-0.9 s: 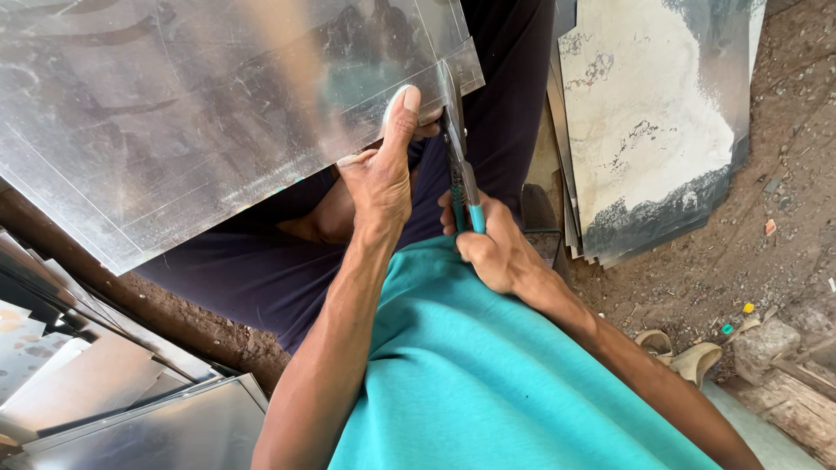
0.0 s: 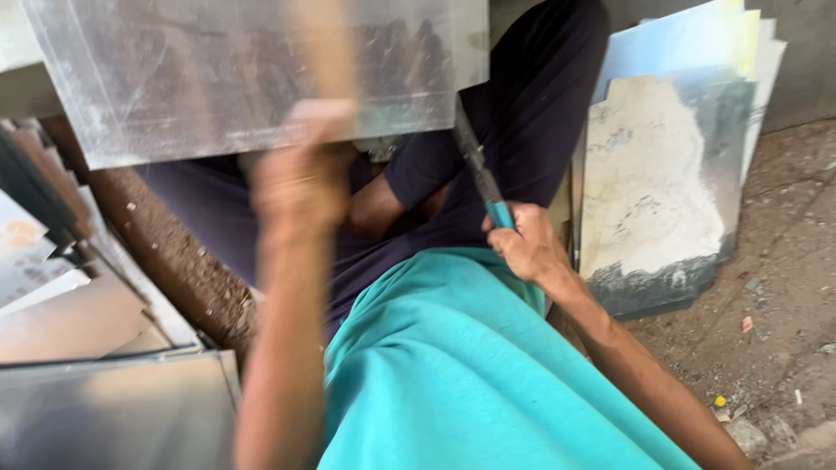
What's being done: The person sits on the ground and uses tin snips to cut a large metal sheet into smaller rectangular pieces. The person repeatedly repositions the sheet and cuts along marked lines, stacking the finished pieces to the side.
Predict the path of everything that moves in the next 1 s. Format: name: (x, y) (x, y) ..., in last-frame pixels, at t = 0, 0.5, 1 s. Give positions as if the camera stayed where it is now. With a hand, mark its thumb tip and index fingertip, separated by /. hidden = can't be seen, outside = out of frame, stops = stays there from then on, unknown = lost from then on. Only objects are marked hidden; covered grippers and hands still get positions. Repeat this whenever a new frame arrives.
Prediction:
large scribed metal sheet: (268, 65) (422, 30) (415, 50)
teal-handled tin snips: (479, 170) (437, 193) (400, 171)
left hand: (300, 118)/(302, 105) (311, 140)/(311, 130) (319, 140)/(322, 133)
right hand: (494, 238)/(488, 237) (463, 272)/(440, 246) (424, 249)/(405, 223)

